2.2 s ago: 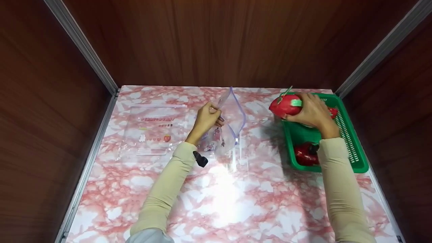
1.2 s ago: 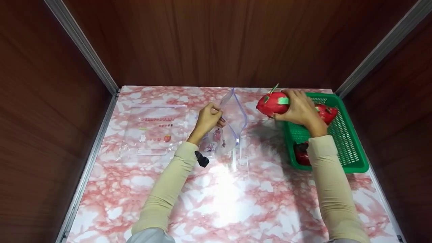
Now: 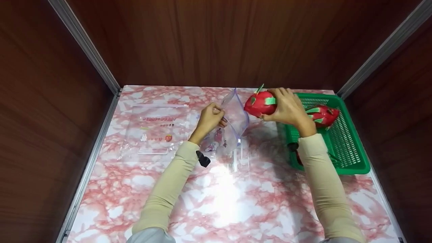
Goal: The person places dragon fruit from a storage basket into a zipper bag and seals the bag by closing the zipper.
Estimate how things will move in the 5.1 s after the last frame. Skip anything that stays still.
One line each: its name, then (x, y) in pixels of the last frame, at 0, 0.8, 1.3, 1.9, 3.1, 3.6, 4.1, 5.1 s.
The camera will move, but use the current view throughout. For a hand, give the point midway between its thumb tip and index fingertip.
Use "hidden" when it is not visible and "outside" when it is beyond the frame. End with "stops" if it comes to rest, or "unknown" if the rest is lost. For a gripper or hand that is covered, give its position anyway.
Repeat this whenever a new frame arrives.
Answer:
clear zipper bag with purple zip: (227, 127) (228, 127) (228, 129) (226, 131) (223, 132) (222, 132) stops
red dragon fruit: (262, 105) (253, 108) (247, 110) (245, 113) (242, 119) (240, 122) (239, 126) (240, 127)
left hand: (228, 109) (229, 109) (230, 109) (230, 109) (232, 109) (234, 110) (237, 113) (238, 114)
right hand: (268, 102) (259, 106) (253, 109) (249, 111) (243, 117) (243, 119) (243, 122) (246, 125)

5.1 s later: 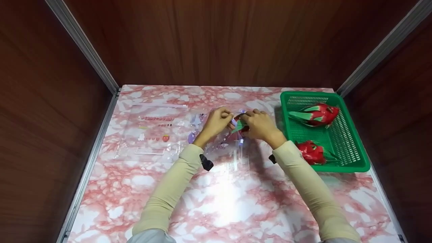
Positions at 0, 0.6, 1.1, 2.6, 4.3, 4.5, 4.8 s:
red dragon fruit: (239, 126) (239, 127) (238, 128) (225, 131) (205, 127) stops
left hand: (237, 113) (236, 113) (237, 113) (237, 108) (237, 105) (235, 104) (233, 103)
right hand: (245, 124) (253, 125) (253, 127) (243, 127) (226, 134) unknown

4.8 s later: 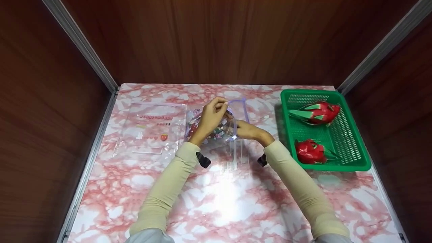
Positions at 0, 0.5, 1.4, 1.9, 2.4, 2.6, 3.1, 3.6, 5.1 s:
left hand: (232, 102) (232, 100) (230, 98) (228, 98) (228, 98) stops
right hand: (227, 124) (235, 126) (248, 111) (264, 102) (277, 98) (279, 97) (287, 96) (294, 96) (314, 100)

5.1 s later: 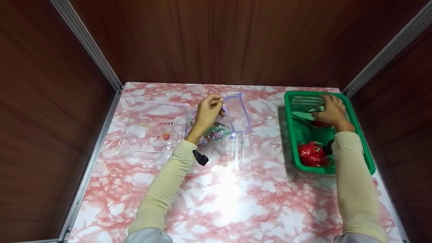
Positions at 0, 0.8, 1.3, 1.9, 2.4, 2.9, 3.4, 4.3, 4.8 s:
right hand: (318, 102) (326, 108) (327, 110) (329, 115) (332, 119) (331, 120) (329, 122) stops

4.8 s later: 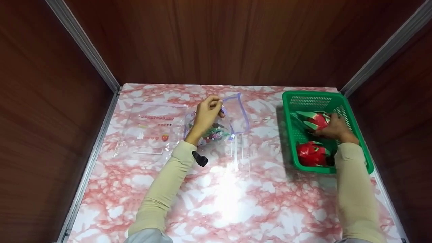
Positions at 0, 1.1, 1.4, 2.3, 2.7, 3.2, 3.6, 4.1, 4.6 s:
red dragon fruit with long green leaves: (320, 122) (322, 118) (323, 115) (324, 111) (322, 109) (317, 108) (314, 106) (310, 106) (304, 105)
right hand: (325, 121) (326, 117) (326, 115) (326, 109) (324, 108) (319, 106) (316, 104) (313, 103) (309, 103)

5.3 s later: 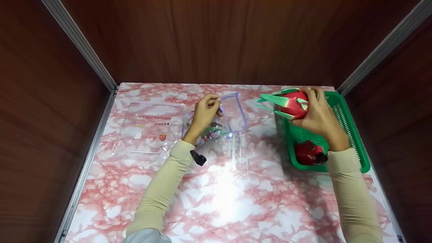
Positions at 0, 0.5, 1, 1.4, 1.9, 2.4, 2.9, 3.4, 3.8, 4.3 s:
red dragon fruit with long green leaves: (294, 105) (288, 105) (282, 107) (276, 107) (269, 107) (260, 109) (259, 108) (258, 109) (253, 111) (248, 115)
right hand: (298, 103) (293, 104) (285, 105) (280, 106) (274, 106) (265, 107) (264, 107) (263, 108) (259, 110) (253, 113)

